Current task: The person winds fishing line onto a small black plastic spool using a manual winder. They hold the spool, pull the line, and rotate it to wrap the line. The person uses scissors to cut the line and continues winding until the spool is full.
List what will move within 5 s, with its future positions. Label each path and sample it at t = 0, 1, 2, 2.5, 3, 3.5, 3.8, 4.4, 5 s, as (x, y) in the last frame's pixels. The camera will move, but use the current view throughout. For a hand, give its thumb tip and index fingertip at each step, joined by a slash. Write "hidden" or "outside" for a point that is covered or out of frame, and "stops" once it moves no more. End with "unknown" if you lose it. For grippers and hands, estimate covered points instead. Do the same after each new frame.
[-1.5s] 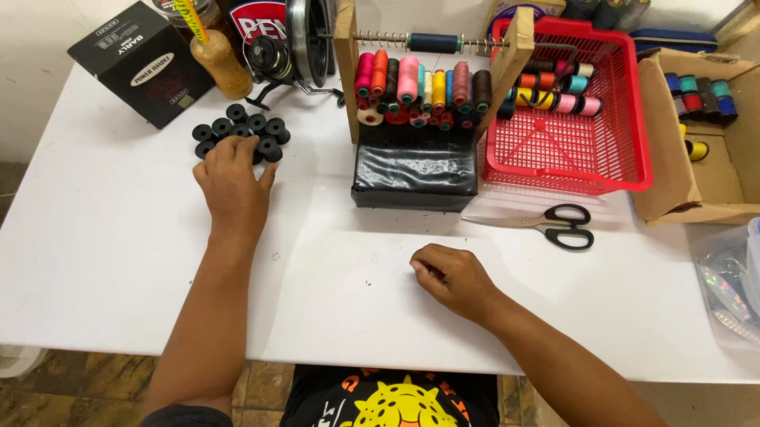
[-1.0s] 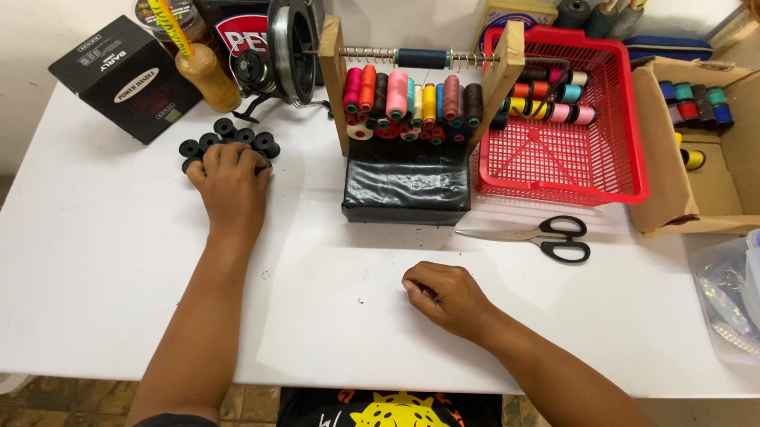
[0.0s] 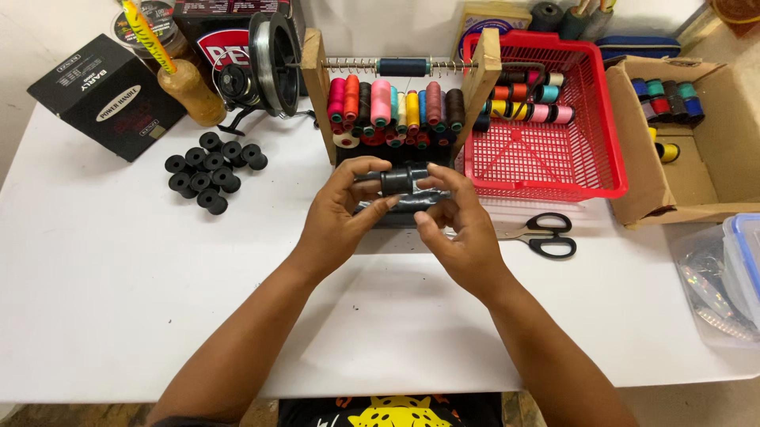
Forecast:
small black plastic spool: (397, 181) (414, 206) (409, 227) (408, 231) (411, 233) (409, 225) (407, 225) (410, 231) (437, 204)
left hand: (394, 202)/(389, 166) (400, 222)/(385, 173) (410, 234)/(413, 221) (409, 235)/(413, 223) (406, 232)/(411, 224) (388, 218)/(410, 214) (405, 228)/(411, 217) (407, 230)/(414, 223) (400, 119)/(394, 111)
right hand: (422, 217)/(430, 169) (424, 230)/(427, 200) (416, 237)/(414, 221) (419, 246)/(419, 225) (417, 244)/(417, 225) (417, 238)/(416, 214) (417, 240)/(414, 218) (417, 242)/(415, 223) (443, 218)/(444, 199)

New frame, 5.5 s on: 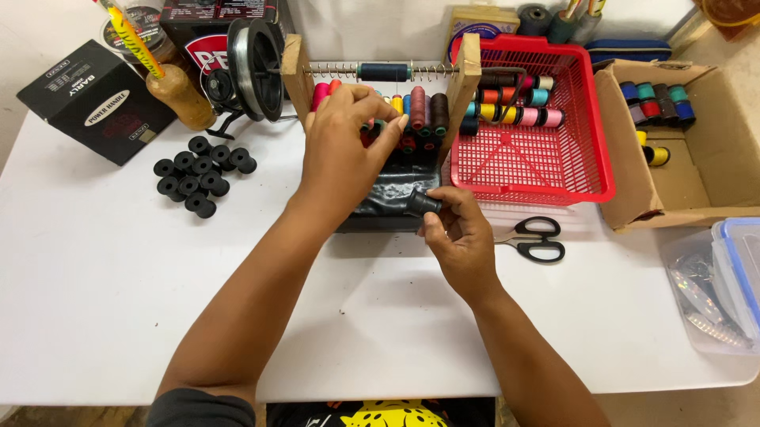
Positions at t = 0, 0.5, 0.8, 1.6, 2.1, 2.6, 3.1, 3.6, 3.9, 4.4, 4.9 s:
small black plastic spool: (425, 204) (448, 184) (434, 190) (414, 211) (410, 215) (411, 214) (408, 214) (410, 212) (411, 212) (416, 216) (413, 219)
left hand: (403, 120)/(396, 122) (397, 195)/(410, 191) (395, 215)/(404, 205) (415, 175)/(420, 166) (413, 180)/(418, 170) (413, 192)/(418, 183) (414, 184)/(418, 176) (414, 181)/(416, 174) (415, 184)/(419, 176) stops
right hand: (430, 215)/(430, 195) (455, 194)/(454, 177) (439, 201)/(441, 178) (440, 213)/(417, 202) (432, 211)/(410, 205) (433, 208)/(412, 198) (428, 211)/(411, 198) (417, 222)/(411, 202) (414, 222)/(414, 200) (414, 227)/(416, 207) (414, 228)/(417, 212)

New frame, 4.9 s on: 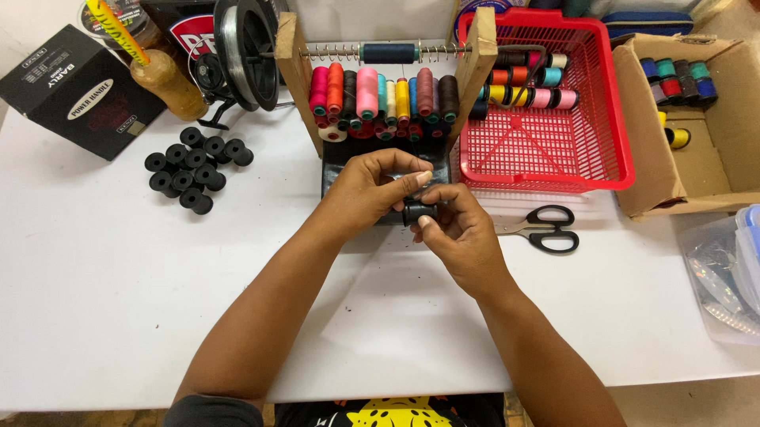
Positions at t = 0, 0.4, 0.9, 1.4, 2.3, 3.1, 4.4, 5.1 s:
small black plastic spool: (420, 212) (419, 213) (420, 221) (424, 224) (422, 234) (435, 223) (433, 200) (424, 208)
left hand: (427, 177)/(429, 168) (402, 152)/(410, 136) (408, 161)/(419, 140) (415, 170)/(420, 165) (406, 172)/(414, 165) (417, 247)/(426, 231) (424, 259)/(428, 254) (413, 221)/(418, 217)
right hand: (421, 222)/(424, 205) (420, 224)/(425, 202) (419, 235)/(426, 213) (425, 239)/(434, 218) (425, 249)/(435, 228) (439, 237)/(450, 216) (436, 208)/(441, 189) (423, 218)/(428, 199)

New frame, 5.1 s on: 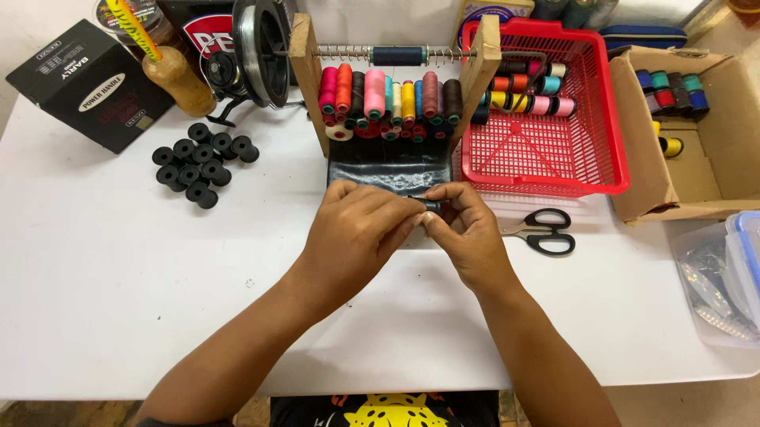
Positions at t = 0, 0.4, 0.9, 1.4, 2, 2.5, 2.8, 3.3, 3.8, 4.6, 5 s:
small black plastic spool: (427, 206) (418, 217) (416, 220) (424, 222) (463, 203) (449, 196) (441, 198) (426, 206) (409, 223) (431, 225) (452, 209)
left hand: (418, 216)/(423, 212) (418, 194)/(423, 191) (416, 186)/(420, 186) (414, 197)/(422, 206) (410, 237)/(420, 221) (429, 263)/(436, 250) (429, 265)/(436, 257) (420, 218)/(421, 214) (416, 183)/(418, 183) (419, 212)/(426, 219) (430, 244)/(441, 222)
right hand: (426, 216)/(432, 198) (417, 226)/(421, 206) (416, 230)/(423, 211) (424, 234)/(434, 215) (459, 215)/(476, 196) (451, 203)/(461, 188) (442, 205)/(449, 190) (424, 216)/(432, 198) (414, 233)/(419, 213) (431, 238)/(442, 219) (454, 220)/(468, 202)

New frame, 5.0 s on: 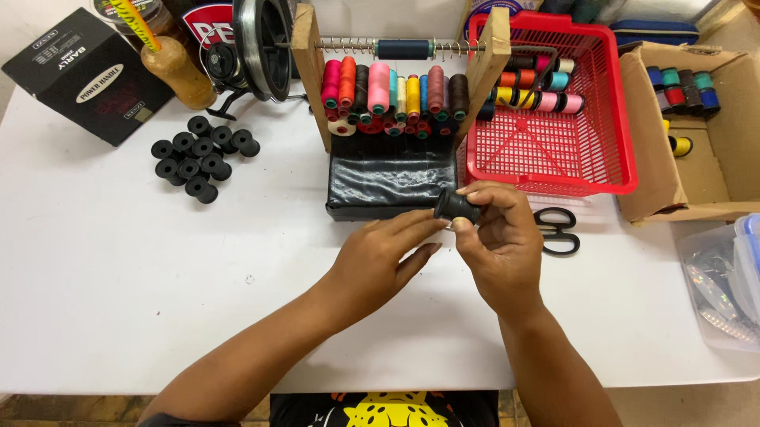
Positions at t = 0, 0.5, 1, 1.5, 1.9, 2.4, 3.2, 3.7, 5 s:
small black plastic spool: (457, 208) (441, 199) (419, 211) (406, 226) (405, 229) (407, 231) (433, 213) (433, 214) (448, 220)
left hand: (434, 243)/(446, 221) (429, 260)/(433, 254) (413, 233)/(416, 230) (407, 203)/(414, 200) (408, 200)/(414, 200) (402, 200)/(410, 207) (429, 257)/(414, 191) (429, 264)/(416, 196) (432, 265)/(439, 206)
right hand: (459, 219)/(474, 201) (443, 207)/(450, 189) (422, 222)/(425, 203) (412, 236)/(415, 216) (411, 238)/(413, 216) (418, 247)/(420, 222) (441, 225)/(443, 191) (437, 220)/(432, 195) (417, 220)/(438, 191)

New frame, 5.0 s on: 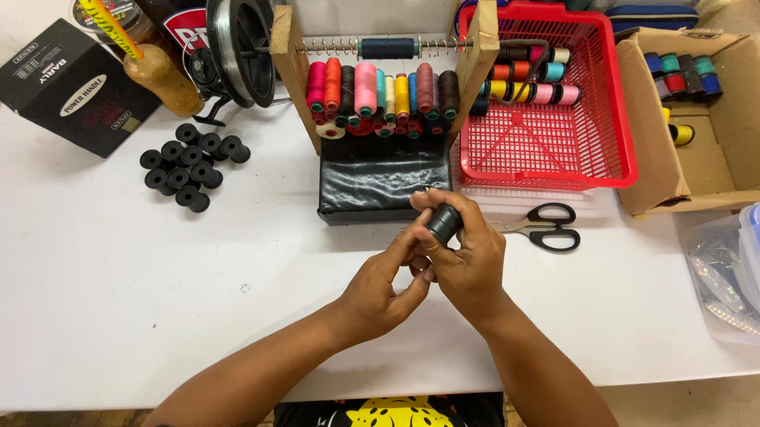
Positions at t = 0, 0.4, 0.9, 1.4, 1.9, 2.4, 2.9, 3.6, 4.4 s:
small black plastic spool: (442, 225) (434, 227) (400, 218) (403, 216) (406, 215) (404, 215) (395, 214) (367, 231) (370, 235)
black-handled scissors: (524, 225) (524, 225) (524, 225) (524, 225) (524, 225) (524, 225) (519, 227) (541, 277) (406, 253)
left hand: (428, 271)/(432, 210) (411, 254)/(434, 213) (399, 234)/(403, 194) (399, 235)/(398, 197) (394, 232)/(395, 190) (399, 235)/(395, 196) (393, 235)/(389, 196) (365, 253)/(355, 213) (368, 254)/(360, 225)
right hand: (410, 227)/(431, 196) (407, 230)/(435, 187) (419, 238)/(423, 177) (419, 234)/(414, 191) (414, 229)/(414, 194) (415, 231)/(410, 191) (552, 251)/(529, 211) (557, 304)/(548, 270) (397, 291)/(422, 240)

